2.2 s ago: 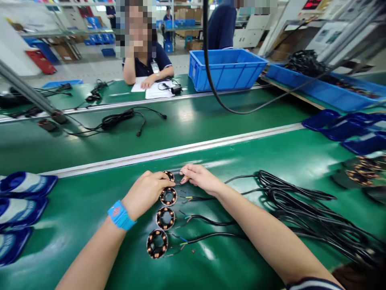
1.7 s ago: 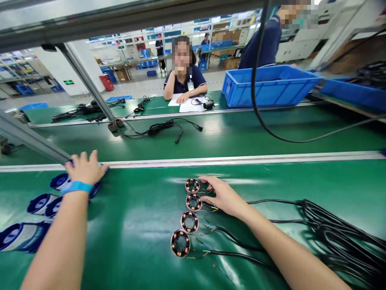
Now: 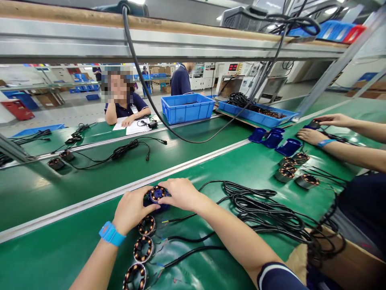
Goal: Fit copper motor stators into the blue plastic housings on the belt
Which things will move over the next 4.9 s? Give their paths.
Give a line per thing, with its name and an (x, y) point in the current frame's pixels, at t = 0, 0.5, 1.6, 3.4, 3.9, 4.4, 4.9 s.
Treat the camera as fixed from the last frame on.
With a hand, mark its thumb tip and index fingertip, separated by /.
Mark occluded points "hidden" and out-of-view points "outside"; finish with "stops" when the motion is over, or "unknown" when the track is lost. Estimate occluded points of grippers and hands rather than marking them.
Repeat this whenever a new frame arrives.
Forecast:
copper stator with black cord: (159, 193) (167, 174) (196, 172) hidden hidden hidden hidden
copper stator with black cord: (147, 225) (147, 225) (152, 202) hidden hidden hidden hidden
blue plastic housing: (158, 201) (163, 179) (222, 167) stops
blue plastic housing: (121, 223) (133, 212) (149, 208) (182, 191) (203, 175) stops
pair of copper stators with bundled cords: (62, 160) (62, 160) (62, 160) (62, 160) (123, 141) (107, 158) (42, 262)
left hand: (160, 203)/(156, 189) (131, 222)/(137, 196) (162, 219)/(152, 202) (121, 171)/(109, 162) (122, 146)/(118, 142) (105, 168)/(97, 165) (63, 262)/(43, 252)
right hand: (157, 202)/(157, 186) (158, 189)/(164, 172) (155, 212)/(156, 192) (180, 196)/(181, 185) (200, 174)/(205, 170) (190, 175)/(192, 167) (140, 163)/(135, 164)

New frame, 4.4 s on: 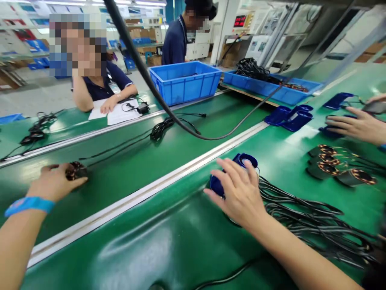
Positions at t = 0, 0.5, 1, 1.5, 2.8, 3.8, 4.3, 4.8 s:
copper stator with black cord: outside outside outside outside outside (200, 268) hidden hidden
blue plastic housing: hidden hidden hidden hidden outside outside (220, 248) (220, 248)
pair of copper stators with bundled cords: (75, 172) outside outside stops
left hand: (80, 181)/(67, 177) outside unknown
right hand: (207, 187)/(209, 175) (131, 170)/(124, 170) (185, 236)/(160, 218) outside outside outside outside outside

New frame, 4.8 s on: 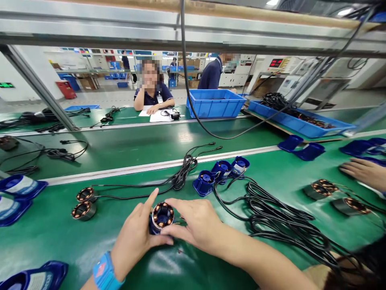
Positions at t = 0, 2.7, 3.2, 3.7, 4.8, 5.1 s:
blue plastic housing: (159, 225) (242, 162) stops
pair of copper stators with bundled cords: (85, 204) (85, 204) (95, 199) (135, 202) (128, 200) (129, 201)
left hand: (170, 239)/(155, 190) (143, 210)/(135, 189) (103, 198)/(89, 189) (138, 213)/(129, 189) (126, 207)/(130, 194) (134, 219)/(130, 194)

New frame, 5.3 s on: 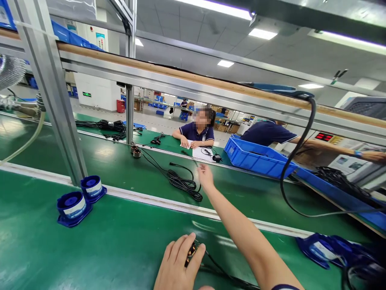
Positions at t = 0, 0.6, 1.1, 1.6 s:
copper stator with coiled black cord: (136, 151) (136, 151) (144, 155) (188, 171)
left hand: outside/(203, 246) (205, 283)/(197, 241) (209, 289)/(195, 241) (189, 256)/(186, 229)
right hand: (199, 168)/(196, 166) (193, 183)/(195, 180) (191, 161)/(191, 158) (215, 157)/(215, 151)

